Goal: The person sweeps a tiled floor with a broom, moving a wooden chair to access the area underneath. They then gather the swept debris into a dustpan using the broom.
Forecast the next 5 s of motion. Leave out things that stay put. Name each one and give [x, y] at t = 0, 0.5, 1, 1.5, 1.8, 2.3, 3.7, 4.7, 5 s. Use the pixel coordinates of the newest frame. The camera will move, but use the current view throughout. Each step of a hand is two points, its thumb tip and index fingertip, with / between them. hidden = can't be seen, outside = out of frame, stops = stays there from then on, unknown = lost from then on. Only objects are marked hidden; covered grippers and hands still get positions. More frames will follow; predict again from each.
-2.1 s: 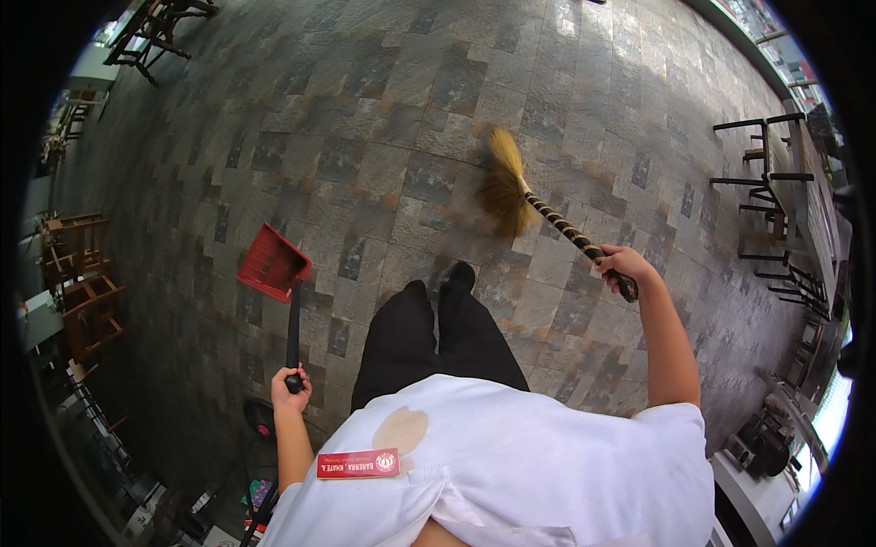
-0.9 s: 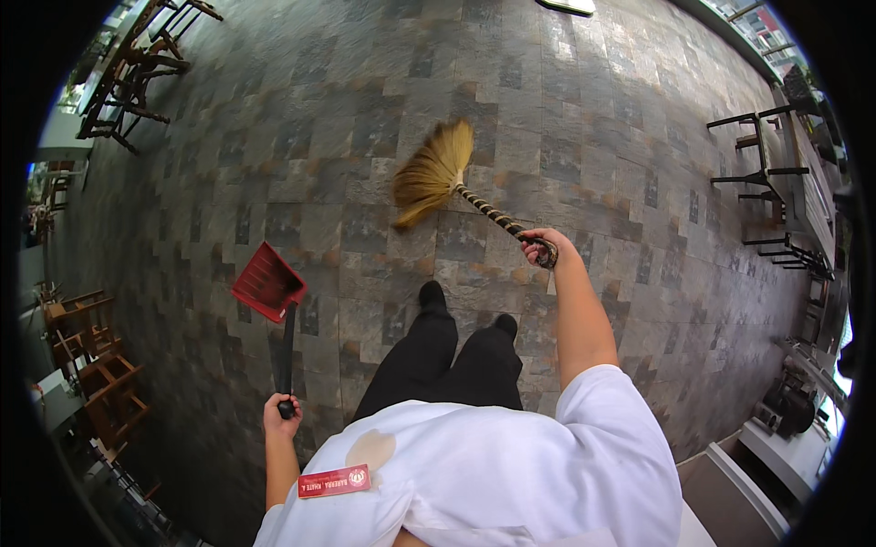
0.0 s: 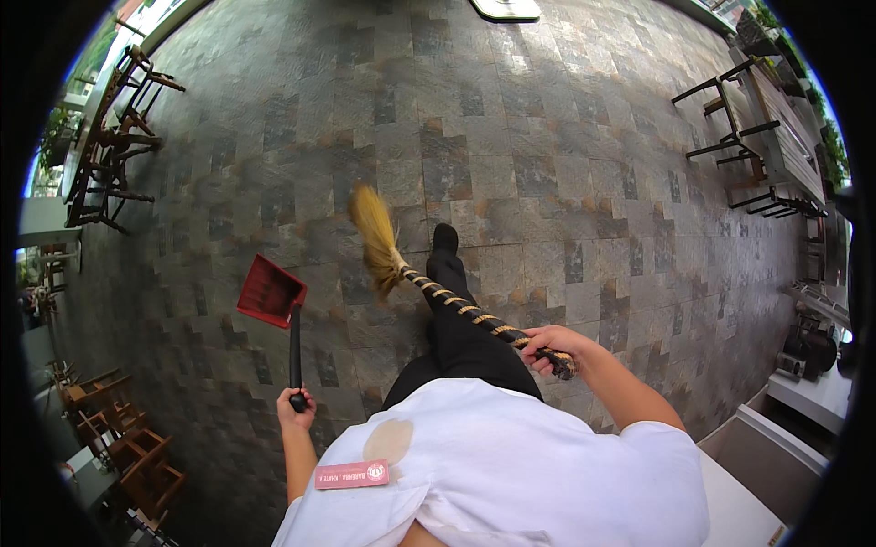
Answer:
straw broom with striped handle: [413, 276] [360, 143] [485, 116] [560, 189] [551, 129] [481, 53] [532, 62] [483, 23] [530, 57]
red dustpan with long black handle: [279, 301] [269, 239] [306, 146] [338, 70] [342, 65] [312, 55] outside outside outside
left hand: [296, 389]/[299, 384] [275, 339]/[282, 335] [275, 225]/[280, 227] [287, 133]/[288, 137] [283, 116]/[284, 119] [258, 105]/[259, 108] [325, 1]/[325, 5] outside outside
right hand: [527, 351]/[523, 344] [395, 149]/[401, 150] [533, 162]/[532, 168] [592, 252]/[586, 258] [594, 226]/[581, 227] [421, 122]/[438, 125] [543, 88]/[539, 90] [482, 45]/[477, 49] [514, 67]/[513, 75]

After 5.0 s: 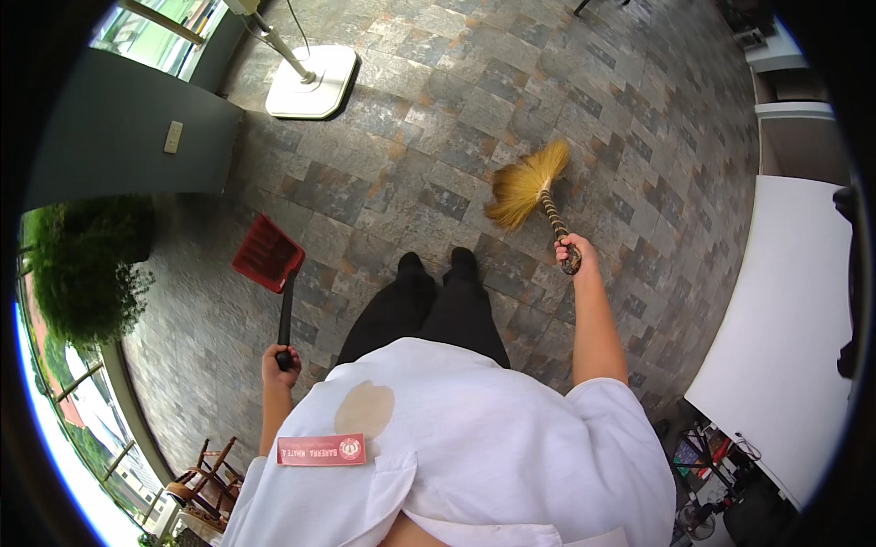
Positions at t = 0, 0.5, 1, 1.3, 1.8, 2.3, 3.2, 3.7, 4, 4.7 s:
straw broom with striped handle: [545, 196] [532, 166] [365, 233] [449, 206] [512, 187] [392, 146] [590, 121] [487, 14] [492, 13] [607, 90]
red dustpan with long black handle: [275, 264] [273, 268] [268, 260] [267, 253] [294, 236] [298, 174] [437, 34] outside outside outside
left hand: [283, 347]/[285, 348] [279, 339]/[282, 338] [271, 346]/[275, 346] [273, 339]/[276, 339] [287, 317]/[289, 318] [280, 261]/[283, 262] [374, 80]/[374, 84] outside outside [444, 3]/[441, 5]
right hand: [564, 238]/[562, 239] [528, 254]/[532, 233] [437, 269]/[435, 271] [506, 238]/[506, 242] [534, 289]/[535, 272] [431, 193]/[438, 193] [605, 173]/[606, 176] [521, 81]/[519, 79] [509, 45]/[511, 49] [633, 152]/[627, 151]

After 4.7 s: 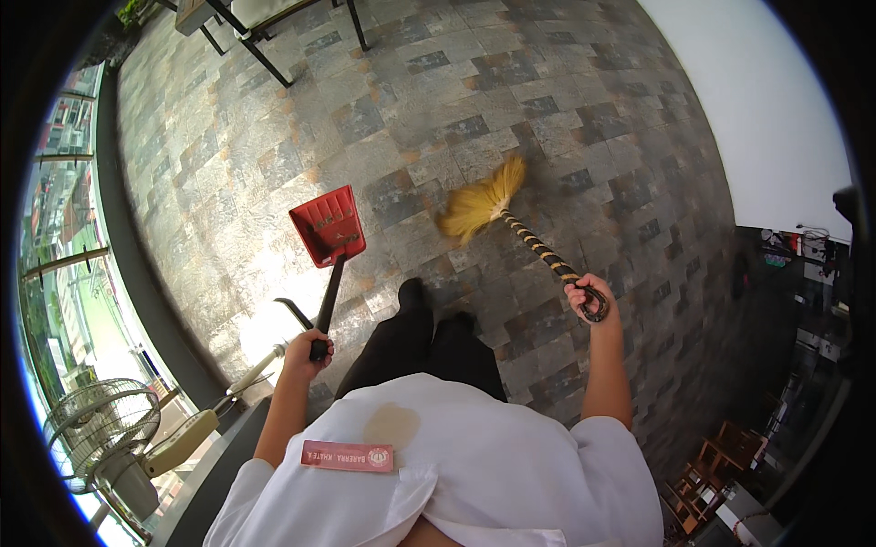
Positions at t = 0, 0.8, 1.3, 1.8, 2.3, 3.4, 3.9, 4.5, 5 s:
straw broom with striped handle: [508, 217] [632, 193] [579, 224] [547, 165] [556, 222] [554, 288] [610, 309] [533, 323] [571, 328]
red dustpan with long black handle: [331, 239] [442, 236] [451, 258] [452, 264] [460, 262] [474, 266] [484, 268] [487, 277] [488, 287]
left hand: [323, 335]/[323, 337] [401, 334]/[400, 337] [418, 337]/[417, 342] [420, 347]/[419, 350] [426, 335]/[425, 340] [464, 286]/[454, 283] [470, 279]/[462, 278] [469, 284]/[463, 282] [466, 292]/[456, 289]
right hand: [581, 281]/[575, 286] [629, 211]/[630, 212] [602, 301]/[603, 297] [612, 253]/[604, 225] [622, 288]/[618, 272] [559, 380]/[568, 359] [589, 418]/[603, 399] [516, 420]/[528, 398] [586, 450]/[589, 423]

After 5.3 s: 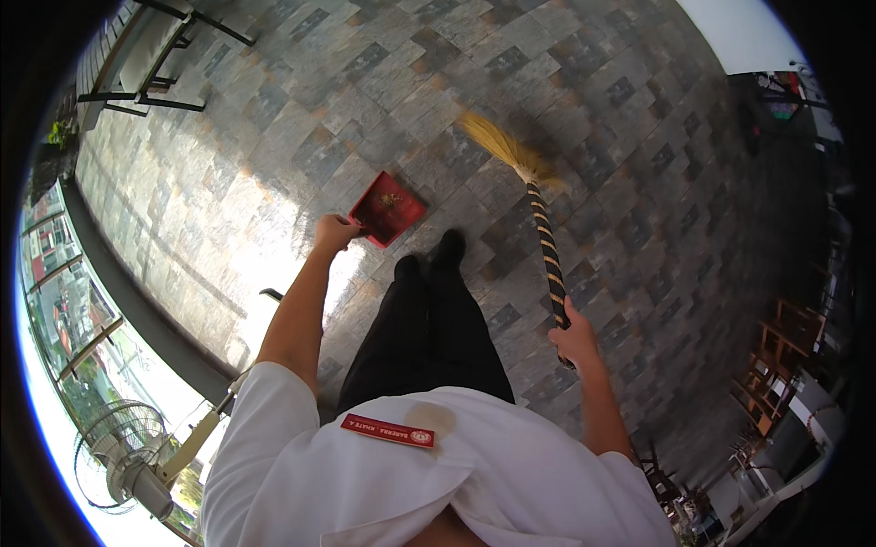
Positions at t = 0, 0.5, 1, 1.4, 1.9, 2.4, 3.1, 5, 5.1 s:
straw broom with striped handle: [534, 191] [442, 262] [485, 179] [418, 230] [434, 216] [398, 285] [391, 258] [578, 57] [588, 59]
red dustpan with long black handle: [382, 212] [368, 241] [351, 252] [344, 259] [335, 266] [331, 282] [329, 290] [367, 25] [368, 20]
left hand: [356, 230]/[351, 230] [357, 239]/[351, 243] [338, 271]/[336, 277] [332, 271]/[333, 279] [325, 284]/[325, 292] [325, 297]/[327, 302] [327, 317]/[326, 317] [316, 60]/[318, 67] [317, 53]/[318, 60]
right hand: [555, 335]/[571, 301] [496, 388]/[503, 354] [525, 305]/[540, 267] [459, 327]/[467, 292] [526, 367]/[535, 322] [468, 374]/[473, 340] [451, 358]/[454, 335] [615, 146]/[607, 145] [626, 155]/[619, 155]

